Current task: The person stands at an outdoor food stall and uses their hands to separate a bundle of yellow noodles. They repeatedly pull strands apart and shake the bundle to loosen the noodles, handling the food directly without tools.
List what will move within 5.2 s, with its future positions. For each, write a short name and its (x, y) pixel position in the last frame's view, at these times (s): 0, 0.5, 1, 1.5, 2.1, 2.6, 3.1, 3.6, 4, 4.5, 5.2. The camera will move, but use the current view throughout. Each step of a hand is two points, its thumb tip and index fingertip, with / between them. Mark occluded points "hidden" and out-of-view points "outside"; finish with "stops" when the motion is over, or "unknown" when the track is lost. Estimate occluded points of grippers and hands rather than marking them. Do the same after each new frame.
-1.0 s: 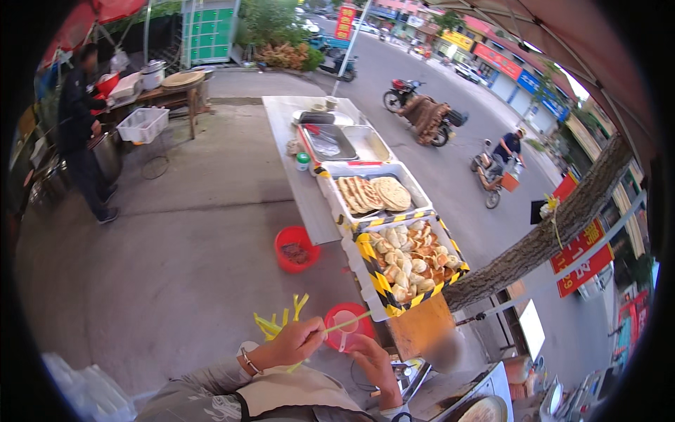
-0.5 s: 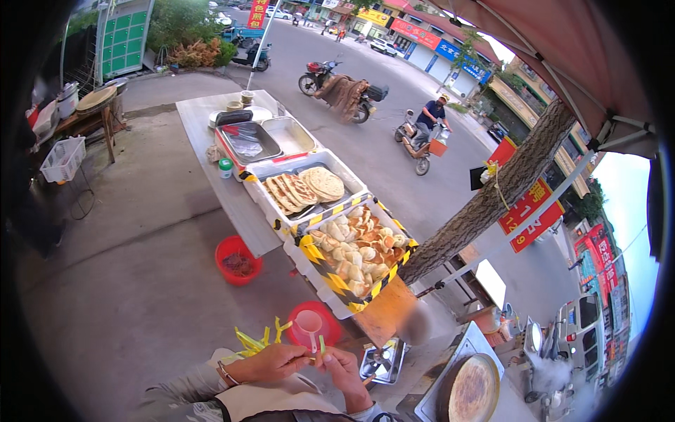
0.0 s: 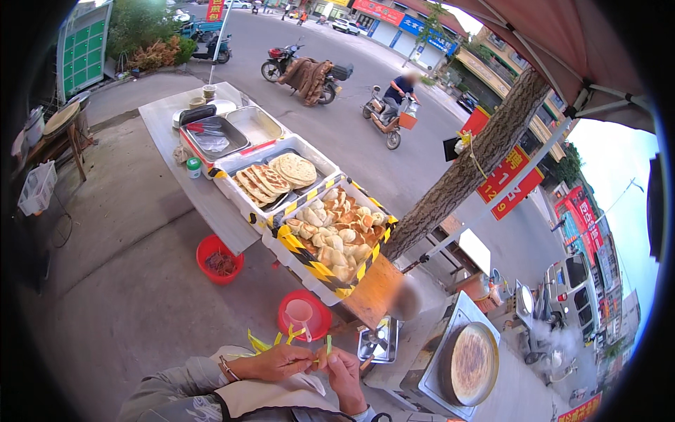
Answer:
bundle of yellow strands: (281, 344) (261, 346) (251, 357) (246, 362) (284, 375) (281, 367) (281, 369) (324, 390) (323, 391) (311, 387) (274, 358)
left hand: (309, 366)/(315, 367) (316, 392)/(317, 390) (319, 394)/(319, 392) (321, 390)/(320, 389) (318, 375)/(316, 378) (327, 386)/(326, 379) (319, 385)/(317, 377) (318, 390)/(325, 385) (320, 389)/(324, 387) (323, 386)/(326, 384) (312, 360)/(312, 358)
right hand: (333, 355)/(321, 366) (290, 382)/(282, 360) (274, 387)/(268, 370) (273, 390)/(265, 373) (340, 365)/(337, 357) (348, 372)/(340, 386) (370, 379)/(357, 391) (348, 384)/(339, 396) (355, 384)/(343, 396) (355, 394)/(343, 400) (335, 382)/(336, 367)

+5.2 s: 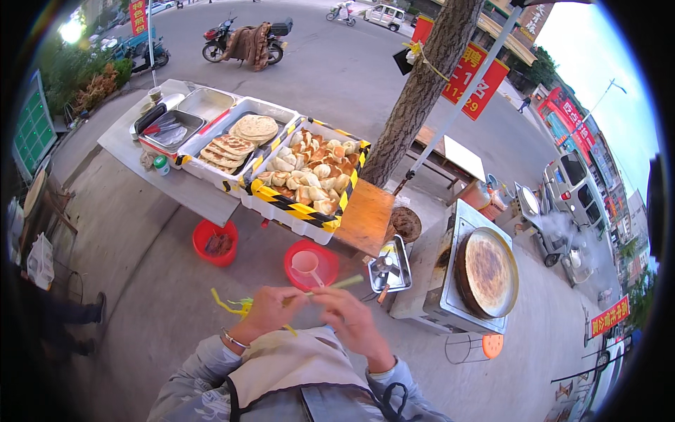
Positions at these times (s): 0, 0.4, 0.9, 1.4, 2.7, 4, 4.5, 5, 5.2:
bundle of yellow strands: (264, 306) (298, 313) (298, 300) (325, 277) (281, 294) (238, 344) (254, 328) (244, 179) (234, 179)
left hand: (303, 298)/(305, 297) (307, 324)/(303, 310) (278, 311)/(276, 306) (244, 289)/(248, 300) (244, 263)/(252, 262) (229, 347)/(231, 345) (247, 328)/(248, 327) (249, 319)/(251, 316) (251, 319)/(253, 315)
right hand: (328, 314)/(324, 298) (335, 306)/(342, 315) (377, 278)/(382, 290) (404, 254)/(397, 261) (324, 276)/(320, 281) (254, 342)/(259, 344) (270, 330)/(275, 329) (250, 190)/(249, 188) (248, 224)/(246, 219)

